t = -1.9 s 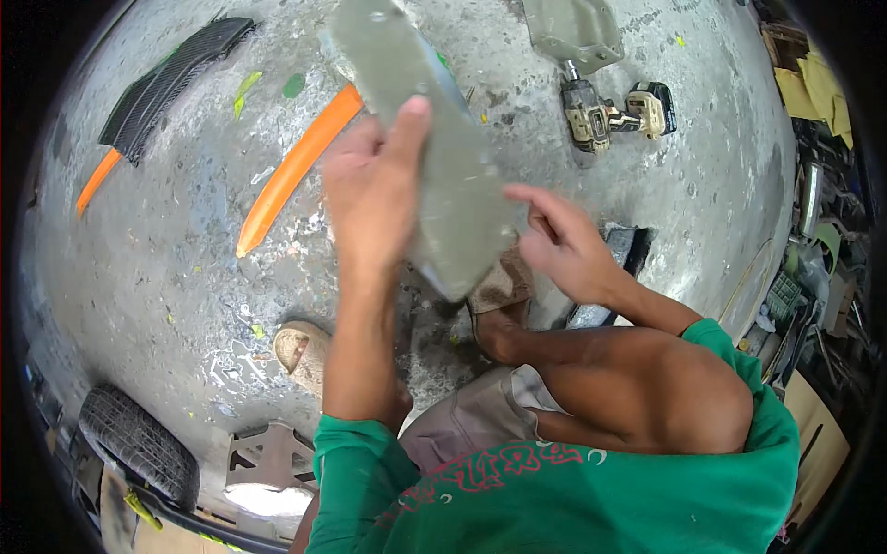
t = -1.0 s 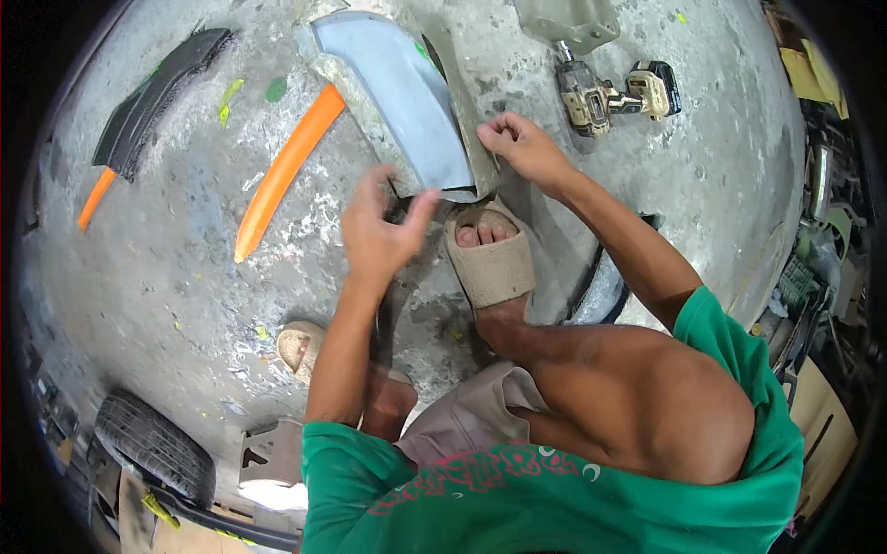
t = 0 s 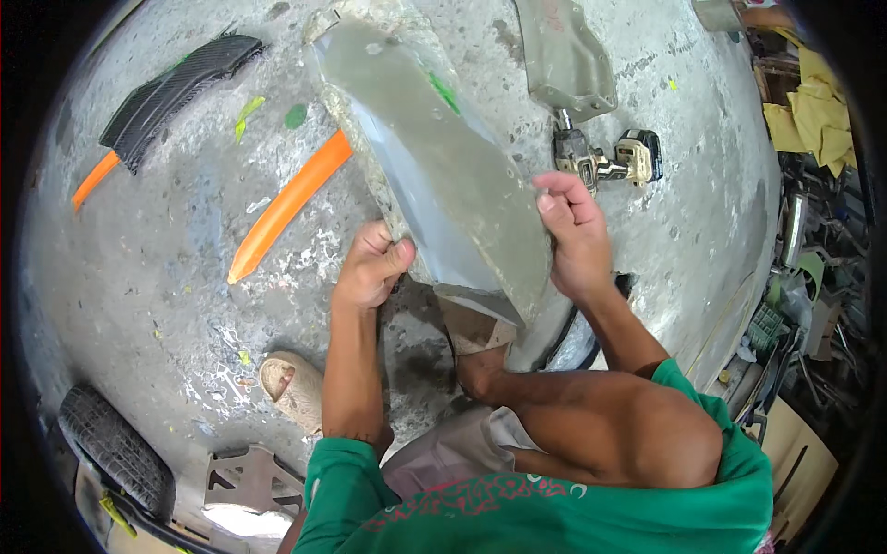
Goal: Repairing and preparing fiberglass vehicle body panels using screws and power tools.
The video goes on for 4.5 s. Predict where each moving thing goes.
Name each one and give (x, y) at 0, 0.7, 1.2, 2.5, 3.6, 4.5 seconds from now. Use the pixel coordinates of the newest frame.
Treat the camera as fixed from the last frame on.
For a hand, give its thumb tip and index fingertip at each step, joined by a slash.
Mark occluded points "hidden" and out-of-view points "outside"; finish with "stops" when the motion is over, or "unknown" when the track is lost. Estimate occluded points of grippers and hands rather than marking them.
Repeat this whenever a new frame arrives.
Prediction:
olive-grey fiberglass cover panel: (450, 173) (533, 162) (540, 186) hidden hidden hidden
fiberglass mold marked DYB with blue interior: (388, 173) (435, 166) (474, 188) (391, 176) (330, 196) (330, 196)
left hand: (410, 245)/(431, 224) (434, 256)/(453, 239) (452, 289)/(471, 273) (371, 268)/(378, 253) (251, 228)/(312, 197) (394, 240)/(401, 227)
right hand: (543, 196)/(533, 175) (577, 203)/(557, 206) (559, 182)/(517, 202) (374, 276)/(386, 252) (453, 151)/(443, 138) (453, 155)/(454, 145)

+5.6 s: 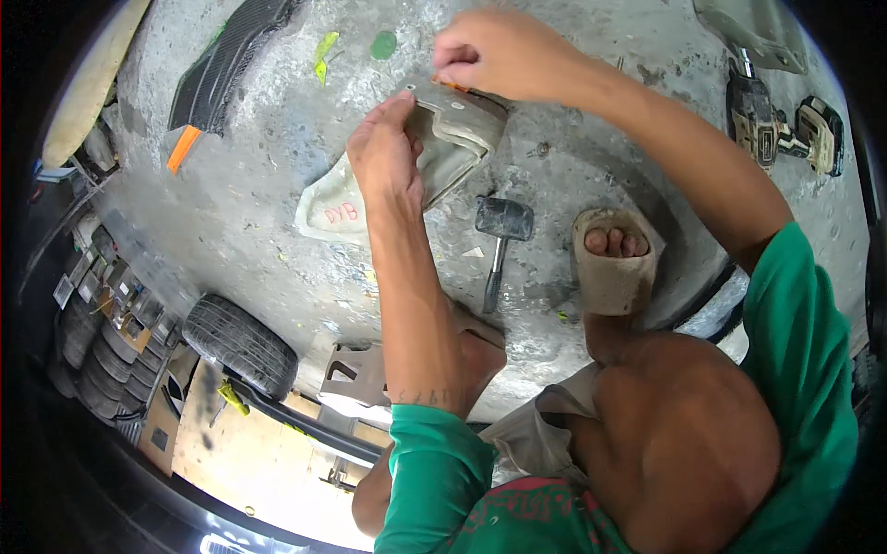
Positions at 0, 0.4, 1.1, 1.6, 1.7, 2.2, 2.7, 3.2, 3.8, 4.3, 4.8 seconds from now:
fiberglass mold marked DYB with blue interior: (416, 169) (396, 140) (385, 199) (426, 192) (435, 188) (430, 193) (392, 224) (386, 241) (393, 234) (401, 238) (401, 245)
small metal bolt: (441, 76) (467, 108) hidden hidden hidden hidden hidden hidden hidden hidden hidden
left hand: (408, 87)/(411, 93) (472, 121)/(468, 150) (518, 169)/(499, 174) (560, 164)/(554, 168) (562, 166)/(561, 171) (564, 183)/(559, 179) (424, 189)/(424, 158) (473, 143)/(470, 144) (462, 145)/(456, 142) (484, 134)/(472, 138) (483, 142)/(485, 136)
right hand: (453, 71)/(458, 65) (479, 104)/(479, 93) (497, 106)/(505, 101) (514, 96)/(517, 92) (518, 94)/(521, 90) (470, 140)/(472, 103) (491, 160)/(491, 108) (511, 187)/(496, 135) (513, 180)/(499, 128) stops

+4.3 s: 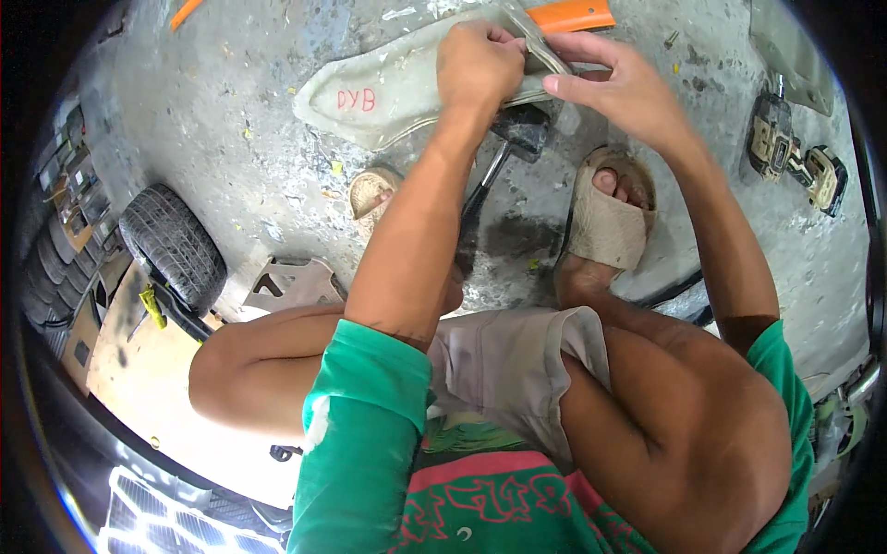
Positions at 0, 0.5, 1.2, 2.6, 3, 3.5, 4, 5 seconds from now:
fiberglass mold marked DYB with blue interior: (419, 80) (416, 83) (422, 79) (451, 77) (439, 77) (415, 81) stops
left hand: (521, 44)/(506, 46) (515, 54)/(517, 52) (526, 52)/(508, 39) (480, 53)/(474, 37) (511, 61)/(505, 42) (521, 55)/(512, 43) (521, 50)/(512, 42) (521, 39)/(517, 35)

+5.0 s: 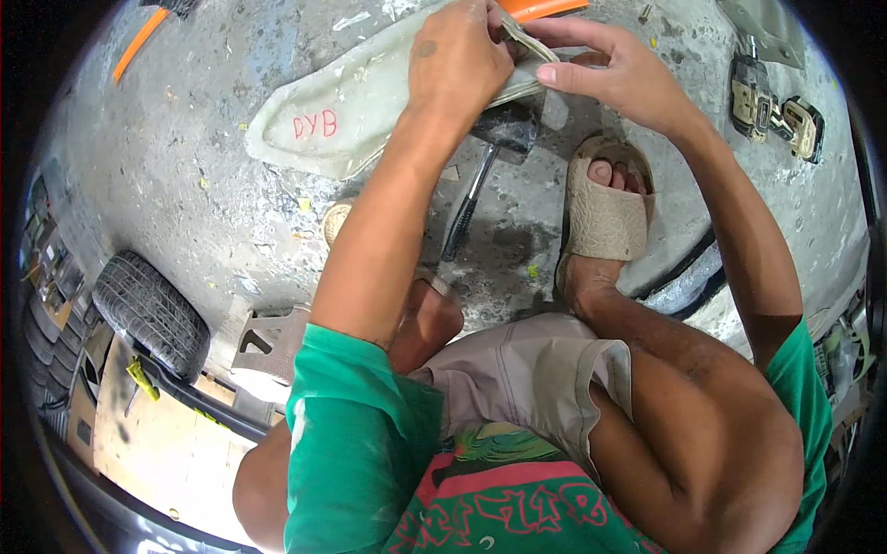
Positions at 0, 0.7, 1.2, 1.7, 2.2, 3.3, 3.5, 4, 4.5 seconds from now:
cordless Makita impact driver: (771, 111) (771, 111) (771, 111) (771, 111) (771, 111) (768, 112) (762, 109) (714, 72) (672, 58)
left hand: (492, 30)/(487, 26) (506, 60)/(499, 44) (513, 73)/(516, 60) (483, 56)/(487, 43) (488, 59)/(491, 54) (510, 44)/(500, 46) (506, 47)/(495, 45) stops
right hand: (543, 69)/(524, 28) (544, 80)/(526, 32) (547, 83)/(532, 32) (547, 75)/(534, 38) (545, 72)/(532, 29) (764, 119)/(766, 79) (758, 120)/(760, 81) (682, 47)/(670, 63) (643, 36)/(633, 59)

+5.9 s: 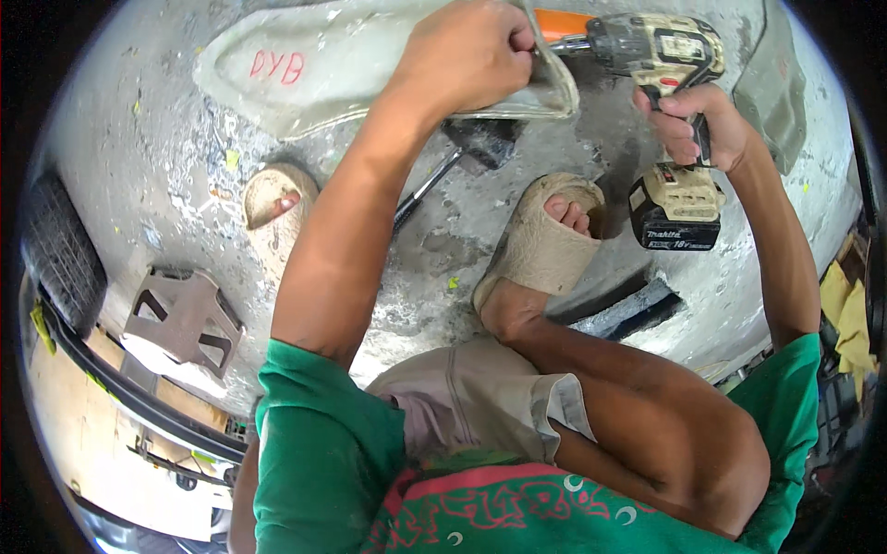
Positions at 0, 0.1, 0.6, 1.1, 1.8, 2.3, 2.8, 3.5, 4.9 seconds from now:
fiberglass mold marked DYB with blue interior: (374, 62) (365, 63) (368, 67) (369, 67) (366, 70) (366, 79) (371, 79) (365, 71) (366, 66)
cordless Makita impact driver: (672, 108) (668, 105) (667, 107) (668, 105) (666, 100) (667, 105) (666, 98) (661, 83) (661, 95)
left hand: (519, 51)/(513, 52) (519, 48)/(515, 49) (515, 48)/(516, 49) (515, 48)/(519, 50) (530, 90)/outside (530, 104)/(474, 8) (532, 105)/outside (530, 104)/outside (518, 104)/(472, 4)

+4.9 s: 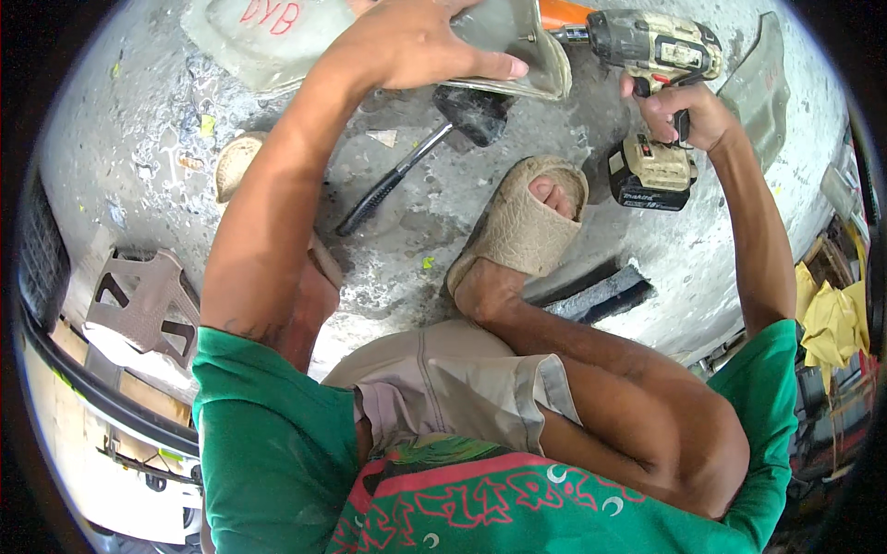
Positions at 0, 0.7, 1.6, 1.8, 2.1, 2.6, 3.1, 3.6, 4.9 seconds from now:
olive-grey fiberglass cover panel: hidden hidden hidden hidden (428, 12) outside hidden hidden hidden
fiberglass mold marked DYB with blue interior: (367, 30) (371, 38) (367, 20) (400, 14) (414, 0) outside outside stops
cordless Makita impact driver: (657, 90) (653, 94) (693, 127) (698, 173) (680, 189) (704, 199) stops
small dark metal bolt: hidden hidden hidden hidden hidden (532, 80) (538, 95) (647, 131) hidden
left hand: (518, 83)/outside (515, 85)/outside (507, 64)/outside (421, 73)/(436, 14) (360, 33)/(352, 7) unknown
right hand: (652, 101)/(628, 89) (650, 121)/(627, 105) (672, 129)/(636, 101) (688, 176)/(705, 143) (677, 188)/(672, 156) (554, 85)/(552, 70) (550, 102)/(552, 93) (656, 139)/(643, 116) outside

